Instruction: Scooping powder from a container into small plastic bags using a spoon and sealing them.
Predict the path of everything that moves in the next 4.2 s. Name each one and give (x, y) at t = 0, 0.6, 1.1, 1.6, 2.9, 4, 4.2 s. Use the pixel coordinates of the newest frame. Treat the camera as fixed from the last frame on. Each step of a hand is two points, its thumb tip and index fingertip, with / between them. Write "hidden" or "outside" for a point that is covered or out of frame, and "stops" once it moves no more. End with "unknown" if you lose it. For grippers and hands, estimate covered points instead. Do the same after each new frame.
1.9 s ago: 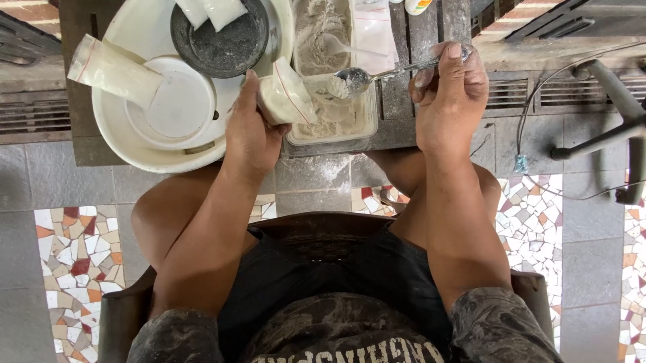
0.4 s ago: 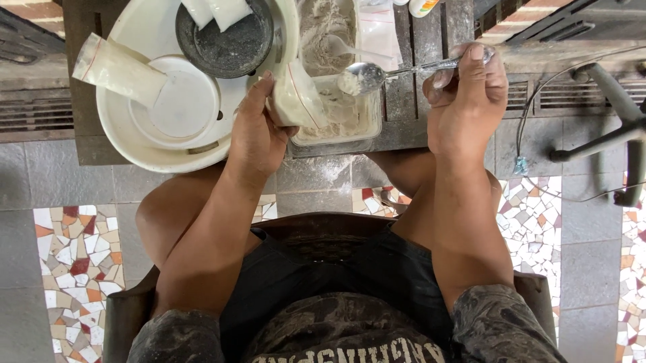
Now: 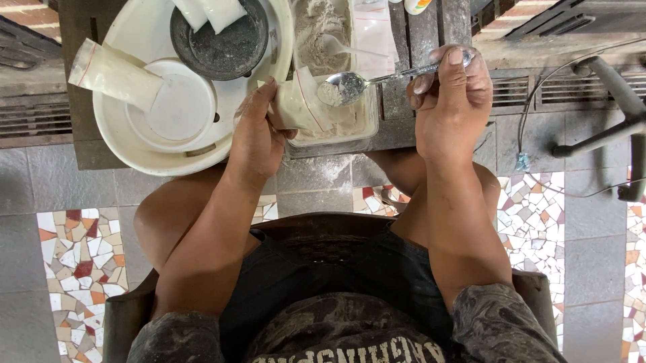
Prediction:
small zip bag of powder: (301, 104) (314, 101) (315, 101) (297, 89) (284, 78) (136, 117) (120, 116)
metal spoon: (386, 80) (373, 90) (345, 113) (351, 116) (271, 232) stops
left hand: (270, 83)/(274, 90) (279, 87)/(288, 89) (267, 81)/(296, 89) (246, 80)/(278, 81) (246, 81)/(270, 85) (304, 139)/(300, 148) (301, 122)/(300, 133)
right hand: (458, 55)/(443, 64) (436, 73)/(417, 79) (410, 107)/(394, 104) (396, 86)/(385, 90) (298, 63)/(306, 72) (120, 97)/(138, 104) (100, 80)/(117, 102)

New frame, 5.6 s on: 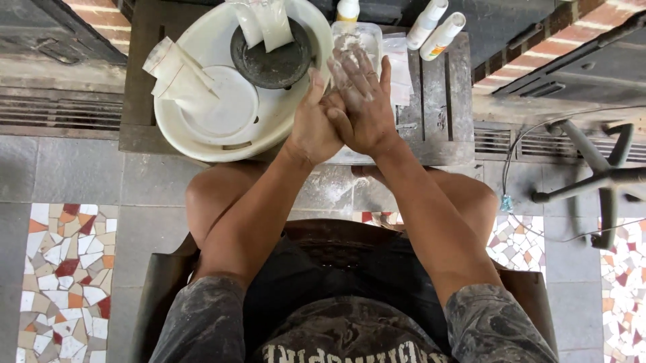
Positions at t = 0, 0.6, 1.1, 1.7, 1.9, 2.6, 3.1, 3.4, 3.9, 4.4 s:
small zip bag: hidden hidden hidden hidden hidden hidden hidden (392, 76) (396, 78) (441, 52)
left hand: (312, 66)/(366, 64) (357, 98)/(345, 68) (312, 72)/(342, 67) (302, 72)/(358, 76) (297, 72)/(363, 66) (332, 77)/(356, 71) (350, 71)/(356, 52) (364, 114)/(362, 90) (357, 115)/(349, 96) (361, 104)/(353, 95)
right hand: (329, 108)/(329, 60) (344, 167)/(315, 99) (306, 155)/(313, 108) (328, 102)/(324, 67) (311, 120)/(313, 63) (350, 114)/(342, 106) (412, 69)/(413, 52) (397, 98)/(412, 99) (406, 93)/(408, 99) (448, 62)/(448, 59)

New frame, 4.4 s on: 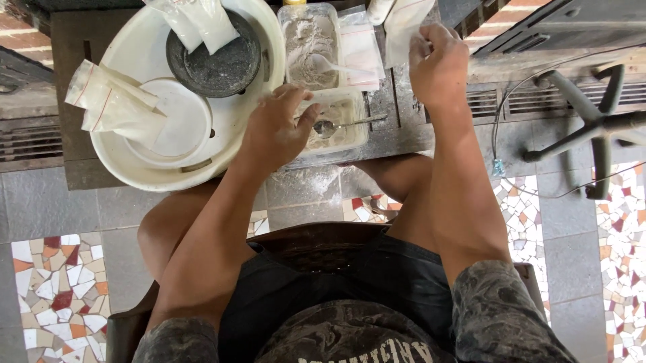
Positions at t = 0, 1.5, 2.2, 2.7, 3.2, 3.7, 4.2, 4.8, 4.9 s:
small zip bag: (406, 28) (313, 128) (316, 126) (321, 140) (283, 101) (264, 77) (265, 62) (271, 64) (271, 64)
white plastic spoon: (339, 68) (339, 68) (339, 68) (339, 68) (339, 68) (339, 68) (335, 53) (340, 34) (335, 40)
left hand: (319, 107)/(311, 95) (309, 135)/(307, 85) (313, 134)/(311, 111) (314, 133)/(317, 129) (310, 107)/(279, 86) (297, 82)/(265, 79) (288, 60)/(257, 43) (284, 69)/(265, 52) (284, 71)/(265, 51)
right hand: (415, 40)/(415, 36) (313, 133)/(308, 124) (304, 151)/(316, 148) (309, 179)/(329, 174) (375, 106)/(383, 79) (363, 74)/(386, 55) (347, 46)/(341, 44) (358, 35)/(348, 33) (353, 40)/(343, 39)

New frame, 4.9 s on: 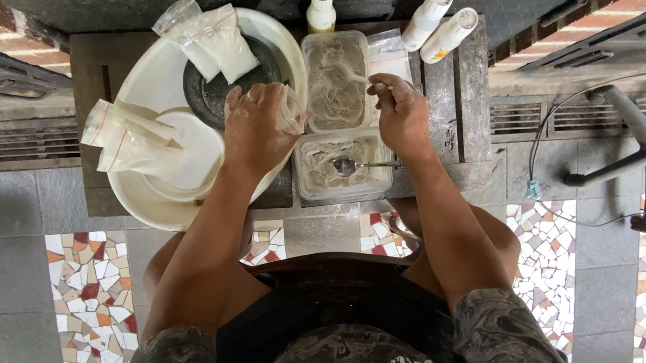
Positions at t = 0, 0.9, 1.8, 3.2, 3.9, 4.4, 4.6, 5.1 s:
white plastic spoon: (362, 80) (373, 81) (320, 127) (384, 76) (340, 113) (370, 87) stops
left hand: (303, 118)/(284, 98) (309, 115)/(284, 93) (314, 119)/(294, 100) (303, 117)/(281, 107) (304, 120)/(287, 101) (301, 119)/(280, 107) (312, 124)/(280, 108) (324, 141)/(279, 104)
right hand: (382, 83)/(371, 81) (430, 69)/(412, 76) (360, 130)/(349, 139) (417, 69)/(405, 74) (387, 108)/(376, 122) (407, 85)/(398, 85) (394, 84)/(387, 81) (393, 93)/(384, 82)

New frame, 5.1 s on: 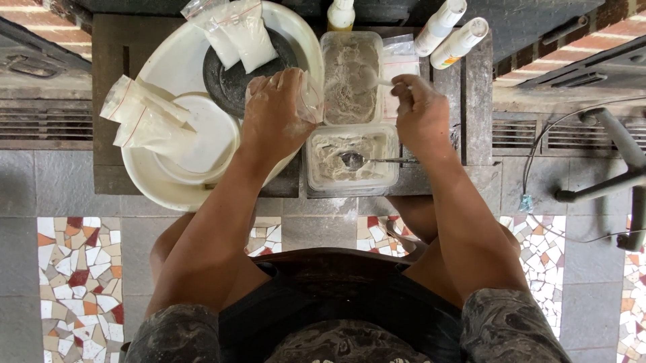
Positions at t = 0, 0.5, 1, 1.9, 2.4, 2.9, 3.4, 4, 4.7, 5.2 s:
small zip bag: (310, 99) (312, 99) (312, 97) (317, 101) (314, 100) (310, 99) (310, 99) (312, 103) (318, 106) (329, 112)
white plastic spoon: (384, 84) (389, 79) (393, 77) (339, 112) (397, 74) (398, 78) (387, 84) (403, 72) (399, 103) (352, 134)
left hand: (340, 127)/(299, 90) (341, 126)/(300, 90) (327, 106)/(302, 82) (326, 112)/(310, 86) (327, 103)/(307, 88) (327, 111)/(306, 89) (326, 107)/(305, 97) (342, 122)/(303, 101) (335, 117)/(314, 89) (341, 121)/(326, 97)
right hand: (405, 90)/(397, 79) (413, 79)/(404, 76) (448, 66)/(433, 75) (375, 118)/(362, 123) (457, 76)/(433, 80) (421, 80)/(408, 74) (405, 90)/(394, 83) (442, 66)/(428, 71) (467, 94)/(447, 99) (417, 150)/(384, 151)

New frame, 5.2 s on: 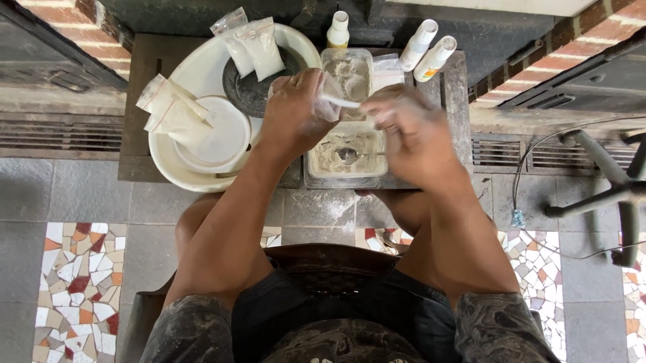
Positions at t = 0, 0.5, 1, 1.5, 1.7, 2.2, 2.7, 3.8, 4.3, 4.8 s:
small zip bag: (327, 99) (323, 100) (337, 101) (363, 114) (361, 128) (365, 127) (366, 113) (352, 121) (370, 142) (349, 144)
white plastic spoon: (343, 102) (374, 93) (375, 98) hidden hidden hidden hidden hidden hidden hidden
left hand: (336, 106)/(324, 86) (332, 104)/(319, 90) (352, 108)/(331, 88) (360, 137)/(356, 102) (385, 171)/(372, 119) (340, 140)/(337, 132) (333, 126)/(329, 127) (304, 108)/(310, 118) (343, 160)/(349, 113) (357, 161)/(347, 134)
right hand: (394, 115)/(368, 112) (396, 94)/(388, 92) (391, 101)/(399, 79) (362, 134)/(365, 126) (373, 133)/(370, 132) (394, 121)/(390, 124) (401, 113)/(398, 113) (377, 125)/(386, 130) (367, 140)/(365, 140) (339, 164)/(338, 160)

